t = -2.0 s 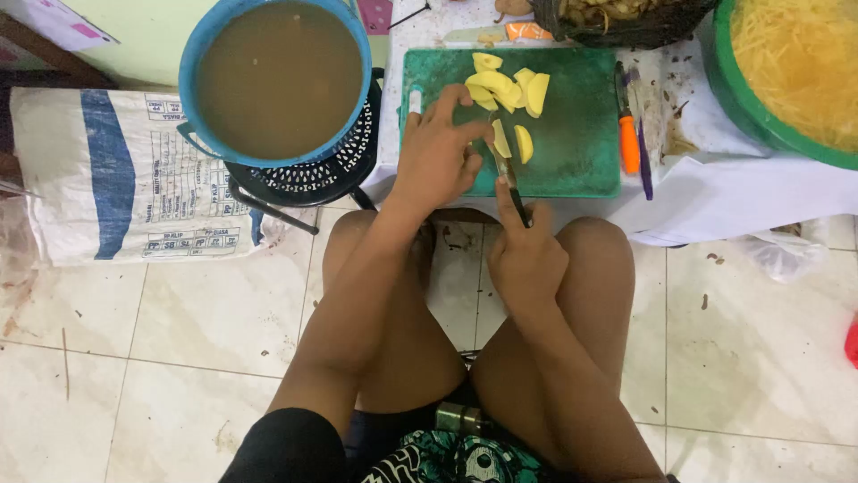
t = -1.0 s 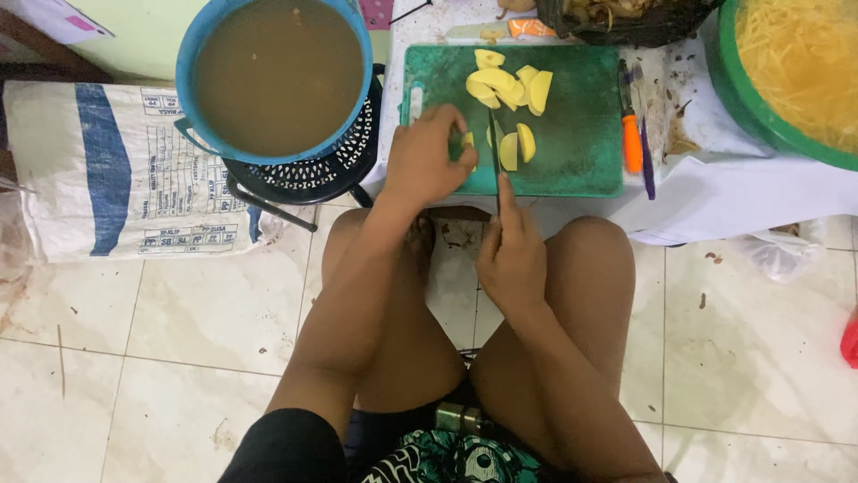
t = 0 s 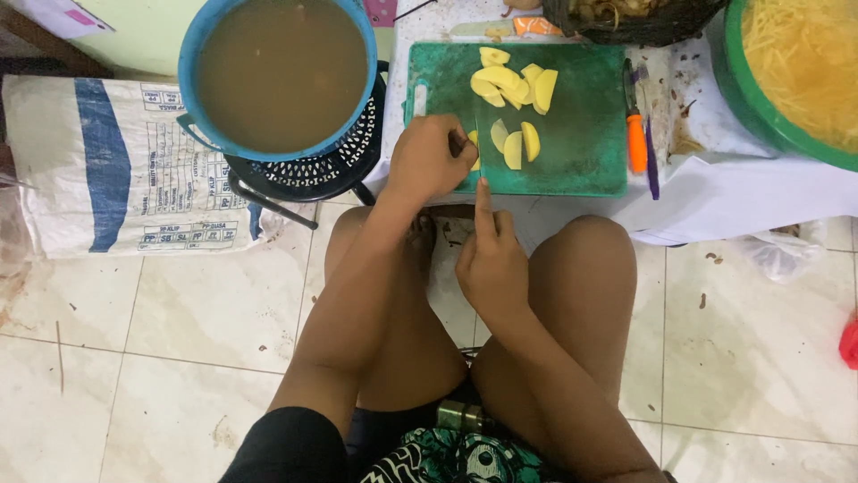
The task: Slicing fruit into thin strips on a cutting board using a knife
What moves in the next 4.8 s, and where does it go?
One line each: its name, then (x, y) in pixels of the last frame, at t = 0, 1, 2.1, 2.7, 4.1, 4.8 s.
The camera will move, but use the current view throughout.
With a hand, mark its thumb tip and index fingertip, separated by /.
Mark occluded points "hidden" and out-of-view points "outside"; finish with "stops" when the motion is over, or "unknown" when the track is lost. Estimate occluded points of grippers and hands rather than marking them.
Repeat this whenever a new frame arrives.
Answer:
black-handled kitchen knife: (481, 170) (479, 164) (510, 173) (502, 169) (477, 167) (477, 173)
left hand: (467, 142)/(462, 148) (463, 143)/(460, 151) (475, 150)/(495, 148) (467, 152)/(462, 137) (463, 146)/(461, 150) (464, 146)/(460, 155)
right hand: (483, 232)/(483, 181) (479, 222)/(481, 169) (519, 228)/(505, 180) (505, 222)/(504, 177) (476, 228)/(480, 177) (478, 235)/(482, 184)

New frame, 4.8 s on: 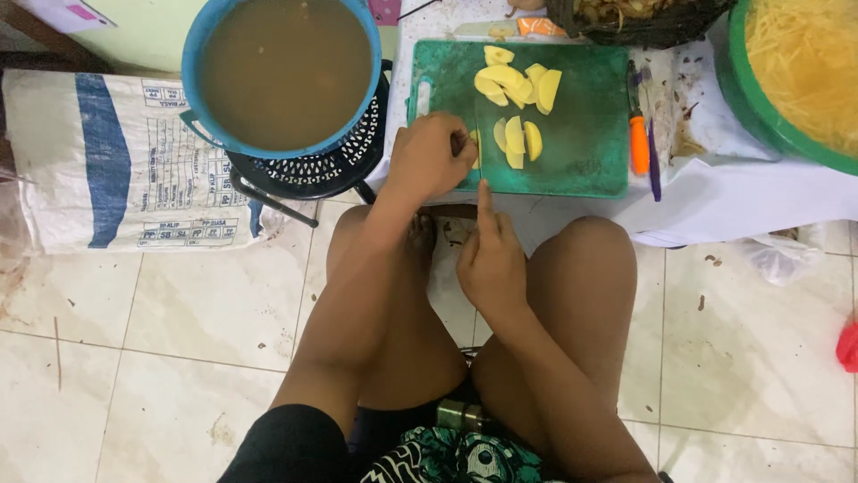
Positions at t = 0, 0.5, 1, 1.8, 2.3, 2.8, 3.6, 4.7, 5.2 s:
black-handled kitchen knife: (481, 172) (480, 166) (509, 170) (504, 171) (488, 168) (490, 164) (484, 162) (488, 182) (516, 184)
left hand: (468, 145)/(464, 154) (467, 142)/(463, 145) (476, 137)/(479, 129) (470, 131)/(475, 108) (471, 141)/(470, 138) (461, 145)/(464, 144) (465, 141)/(468, 141) stops
right hand: (481, 234)/(486, 183) (480, 231)/(486, 176) (516, 226)/(511, 180) (504, 222)/(510, 176) (493, 210)/(494, 166) (498, 212)/(498, 167) (490, 219)/(489, 172) (496, 247)/(496, 197) (526, 233)/(521, 188)

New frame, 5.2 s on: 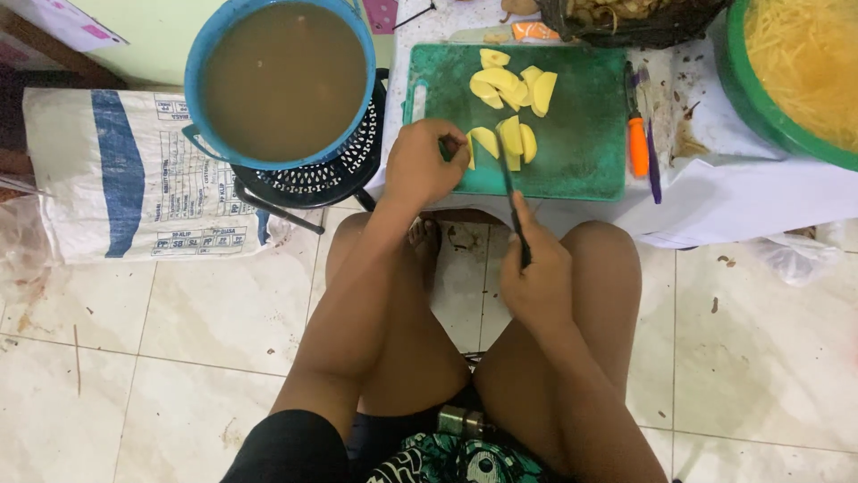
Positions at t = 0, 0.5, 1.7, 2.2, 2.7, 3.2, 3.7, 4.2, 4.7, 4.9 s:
black-handled kitchen knife: (509, 190) (499, 166) (476, 175) (475, 170) (472, 160) (489, 193) (514, 177) (516, 179) (498, 180) (489, 179)
left hand: (464, 147)/(464, 143) (464, 148)/(464, 144) (461, 151)/(458, 149) (461, 150)/(460, 150) (460, 149)/(459, 147) (459, 151)/(460, 148) (480, 161)/(501, 138) (475, 167)/(507, 136) (457, 148)/(470, 122) (461, 140)/(465, 134)
right hand: (521, 239)/(515, 194) (505, 217)/(504, 173) (480, 233)/(478, 185) (475, 226)/(478, 179) (475, 214)/(477, 165) (496, 245)/(495, 201) (523, 231)/(515, 185) (520, 233)/(513, 185) (504, 225)/(503, 180) (496, 228)/(496, 184)

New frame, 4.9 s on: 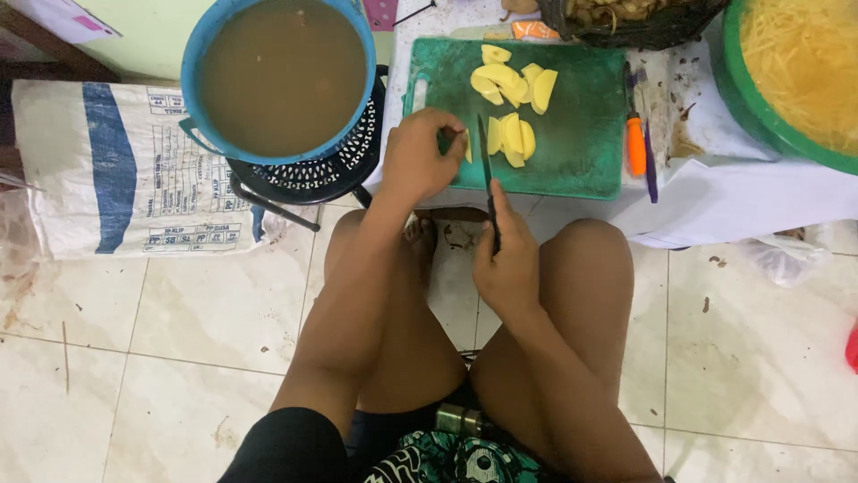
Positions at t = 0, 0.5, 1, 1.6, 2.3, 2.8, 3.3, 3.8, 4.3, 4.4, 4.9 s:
black-handled kitchen knife: (488, 177) (497, 178) (482, 183) (480, 176) (475, 169) (492, 172) (512, 174) (497, 171) (479, 170) stops
left hand: (460, 138)/(463, 132) (460, 147)/(469, 137) (469, 148)/(469, 149) (462, 144)/(463, 143) (458, 144)/(461, 142) (462, 141)/(461, 138) (501, 157)/(504, 137) (454, 130)/(457, 125) (459, 151)/(463, 148) stops

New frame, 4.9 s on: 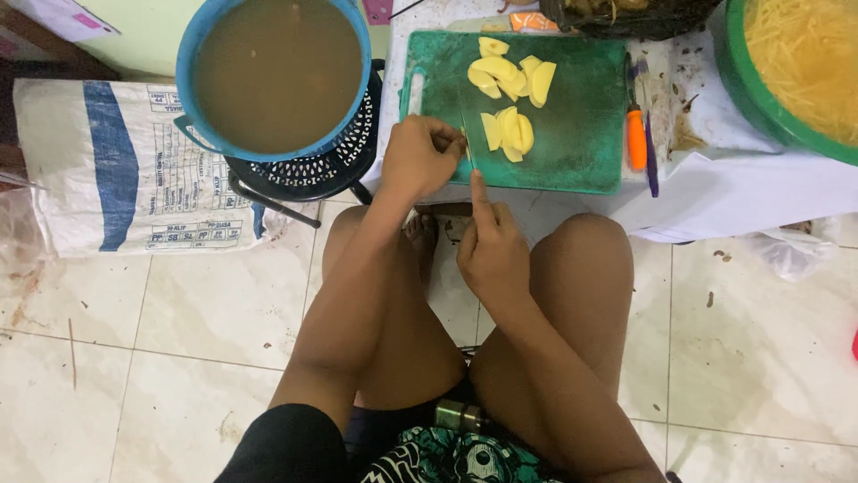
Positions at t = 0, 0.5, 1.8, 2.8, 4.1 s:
black-handled kitchen knife: (472, 161) (472, 158) (486, 161) (559, 169) (478, 183)
peeled yellow fruit wedge: (526, 133) (526, 133) (526, 133) (526, 133) (422, 48)
left hand: (454, 142)/(460, 139) (456, 144)/(460, 140) (455, 139)/(456, 132) (489, 133)/(524, 107) (411, 56)/(415, 48)
right hand: (481, 217)/(476, 172) (478, 218)/(474, 169) (499, 212)/(485, 169) (549, 203)/(565, 164) (495, 206)/(491, 186)

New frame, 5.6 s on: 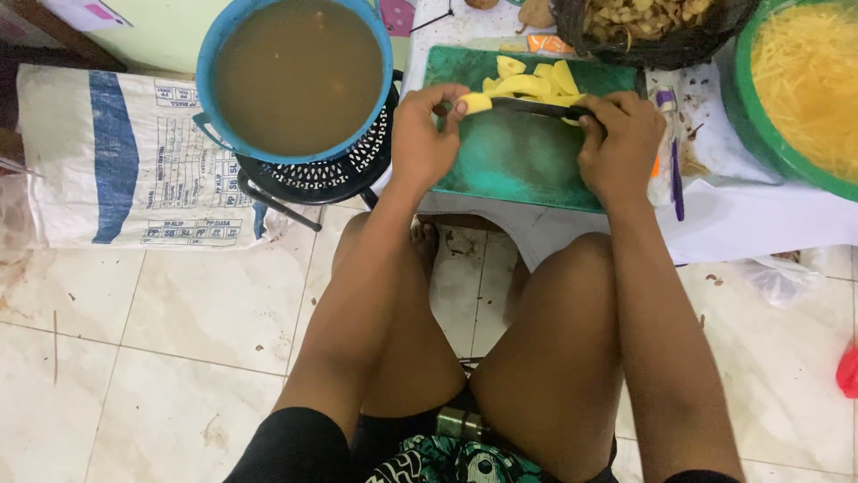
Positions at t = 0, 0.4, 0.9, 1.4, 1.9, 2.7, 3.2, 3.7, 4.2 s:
black-handled kitchen knife: (552, 110) (558, 162) (504, 195) (505, 189) (554, 153) (513, 195) (512, 182) (504, 175) (503, 177)
peeled yellow fruit wedge: (475, 103) (475, 144) (493, 157) stops
left hand: (458, 104)/(469, 93) (473, 152)/(468, 143) (489, 152)/(487, 153) (486, 154)/(490, 150) (545, 147)/(535, 113) (474, 152)/(476, 146) (491, 154)/(490, 152) stops
right hand: (585, 121)/(581, 104) (555, 195)/(572, 185) (502, 226)/(506, 191) (506, 229)/(508, 191) (548, 200)/(541, 162) (517, 221)/(519, 188) (513, 221)/(516, 180) (505, 227)/(506, 184) (503, 226)/(506, 183)

